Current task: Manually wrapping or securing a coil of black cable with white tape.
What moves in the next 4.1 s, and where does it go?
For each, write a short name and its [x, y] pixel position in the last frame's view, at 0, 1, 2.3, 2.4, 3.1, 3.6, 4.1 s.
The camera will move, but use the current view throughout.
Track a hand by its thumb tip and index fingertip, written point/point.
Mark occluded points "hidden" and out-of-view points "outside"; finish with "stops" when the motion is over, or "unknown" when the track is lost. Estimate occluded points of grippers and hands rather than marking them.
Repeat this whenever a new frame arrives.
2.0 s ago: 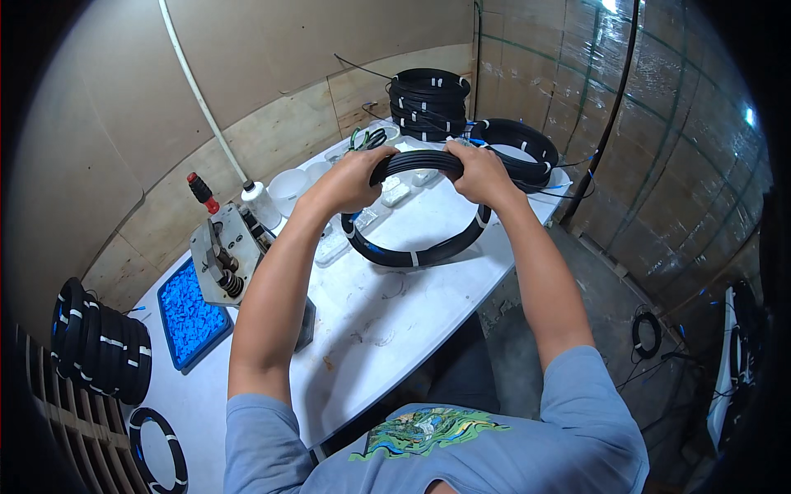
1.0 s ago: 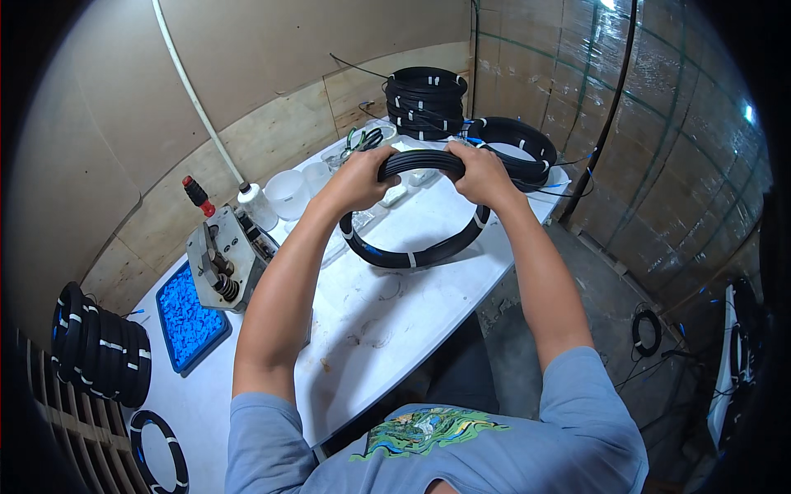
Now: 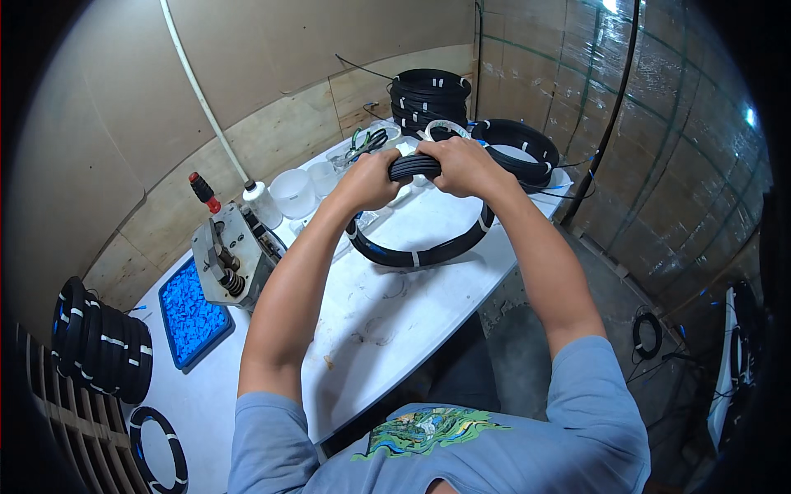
roll of white tape: [445, 133] [441, 133] hidden hidden hidden hidden [426, 153]
left hand: [396, 183]/[397, 170] [403, 178]/[394, 171] [401, 183]/[399, 170] [404, 182]/[399, 170] [406, 180]/[397, 170] [406, 179]/[398, 173] [431, 173]/[402, 160]
right hand: [433, 179]/[424, 160] [439, 174]/[428, 158] [440, 177]/[434, 166] [440, 176]/[434, 166] [433, 178]/[428, 161] [432, 177]/[422, 158] [447, 151]/[427, 107]

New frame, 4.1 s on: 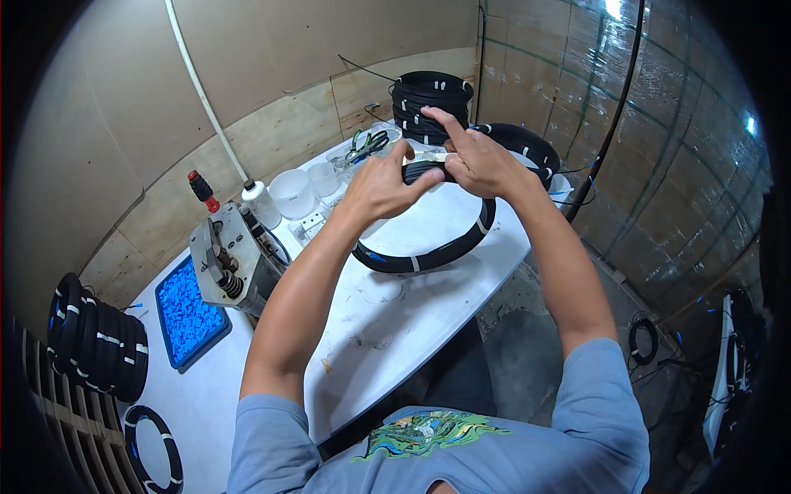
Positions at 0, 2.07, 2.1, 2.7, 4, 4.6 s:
roll of white tape: [431, 157] [447, 181] [447, 183] [435, 209] [431, 187] [413, 157]
left hand: [435, 177]/[407, 164] [418, 185]/[417, 158] [418, 185]/[417, 157] [420, 187]/[416, 163] [429, 189]/[412, 165] [414, 184]/[403, 161]
right hand: [453, 155]/[433, 111] [447, 155]/[449, 151] [445, 156]/[449, 152] [439, 211]/[441, 200] [425, 159]/[416, 161] [410, 150]/[405, 145]

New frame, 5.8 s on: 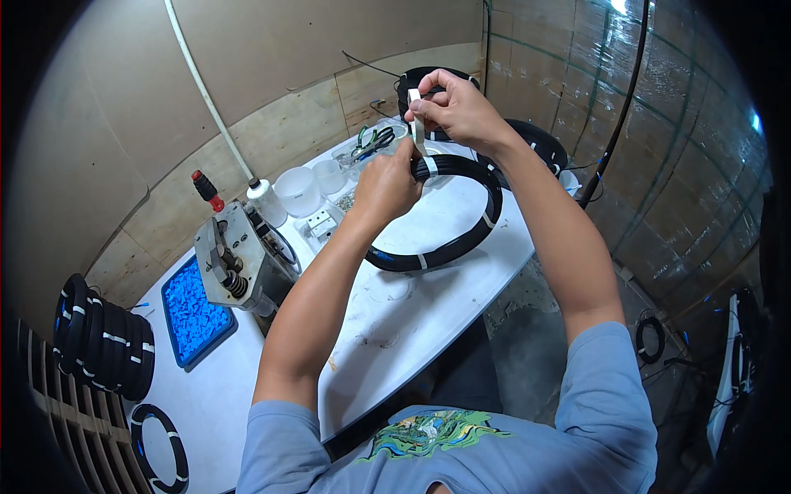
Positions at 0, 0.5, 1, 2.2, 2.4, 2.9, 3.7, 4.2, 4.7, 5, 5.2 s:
roll of white tape: [417, 120] [429, 204] [447, 216] [455, 223] [453, 216] [450, 184] [435, 184] [467, 152] [427, 159] stops
left hand: [414, 176]/[411, 156] [408, 177]/[412, 154] [418, 177]/[415, 158] [423, 179]/[430, 157] [422, 178]/[426, 159] [432, 166]/[408, 156] [434, 180]/[419, 152] [433, 189]/[408, 159] [419, 212]/[406, 180] [408, 222]/[405, 184] [395, 220]/[402, 188]
right hand: [413, 105]/[417, 98] [451, 245]/[454, 219] [434, 189]/[431, 189] [443, 187]/[441, 195] [440, 180]/[441, 196] [441, 185]/[444, 187] [431, 170]/[439, 131] [482, 142]/[464, 122] [426, 155]/[424, 139] [421, 170]/[413, 164] [424, 164]/[415, 156]

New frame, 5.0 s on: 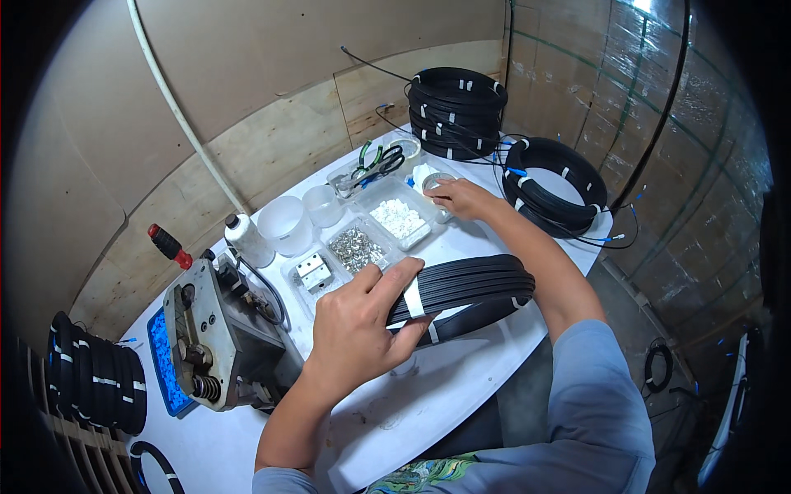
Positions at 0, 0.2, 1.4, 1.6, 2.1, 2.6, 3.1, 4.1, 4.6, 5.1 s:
black cable coil with white tape bands: [447, 301] [449, 302] [437, 288] [432, 284] [427, 283] [433, 277] [446, 265] [422, 274] [428, 295] [436, 246]
roll of white tape: [439, 188] [441, 187] hidden hidden hidden hidden [449, 217] stops
left hand: [420, 314]/[419, 266] [403, 307]/[414, 268] [417, 256]/[402, 240] [406, 247]/[385, 238] [392, 242]/[379, 235] [385, 249]/[374, 237] [388, 260]/[363, 220] [350, 253]/[340, 256] [372, 257]/[363, 242] [342, 245]/[341, 262]
right hand: [437, 202]/[426, 193] [441, 196]/[430, 185] [489, 247]/[483, 222] [484, 238]/[482, 219] [478, 231]/[481, 216] [485, 239]/[490, 220] [512, 233]/[520, 222] [505, 251]/[541, 205] [492, 248]/[497, 241] [519, 239]/[524, 237]

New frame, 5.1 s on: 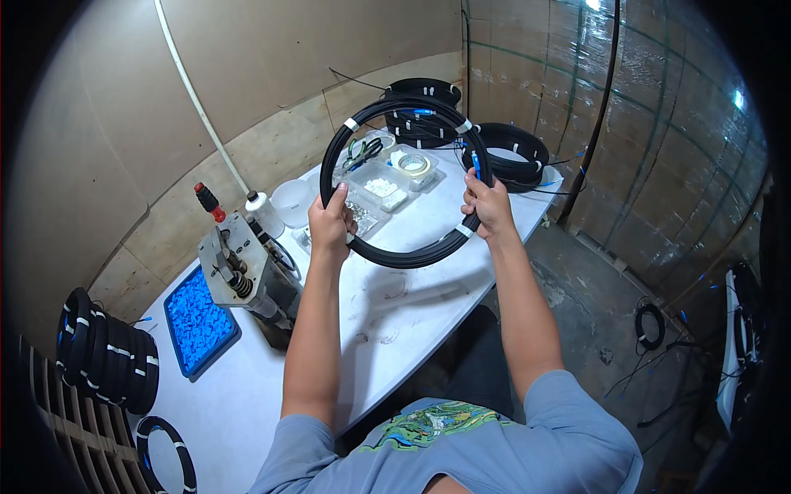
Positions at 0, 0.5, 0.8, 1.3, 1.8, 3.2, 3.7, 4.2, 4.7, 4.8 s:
black cable coil with white tape bands: [405, 183] [406, 182] [399, 172] [392, 200] [396, 198] [399, 189] [398, 192] [401, 194] [402, 215] [401, 221]
left hand: [342, 184]/[342, 199] [332, 188]/[334, 189] [350, 205]/[346, 212] [335, 210]/[324, 210] [323, 194]/[326, 180] [310, 180]/[333, 188] [329, 187]/[335, 206] [337, 186]/[338, 204] [351, 174]/[334, 159] [366, 176]/[350, 163]
right hand: [464, 175]/[468, 175] [466, 186]/[470, 186] [450, 201]/[453, 200] [459, 165]/[459, 154] [471, 172]/[465, 172] [505, 150]/[465, 157] [471, 190]/[465, 192] [464, 185]/[466, 184] [458, 184]/[459, 167] [456, 184]/[455, 164]

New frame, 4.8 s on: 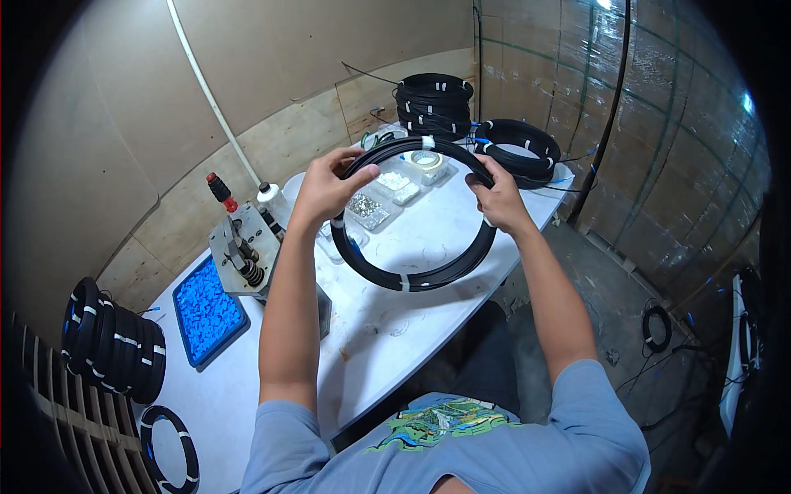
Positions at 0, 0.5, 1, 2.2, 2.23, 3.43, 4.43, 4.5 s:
black cable coil with white tape bands: [413, 214] [422, 221] [425, 230] [415, 198] [415, 197] [406, 186] [406, 193] [401, 184]
left hand: [378, 168]/[362, 155] [385, 193]/[371, 193] [396, 185]/[381, 194] [357, 176]/[346, 195] [358, 177]/[348, 195] [343, 186]/[337, 186] stops
right hand: [467, 178]/[467, 158] [462, 175]/[457, 159] [442, 175]/[435, 157] [475, 172]/[479, 156] [475, 172]/[479, 156] [490, 160]/[477, 158] [478, 141]/[460, 155] [482, 149]/[464, 158]

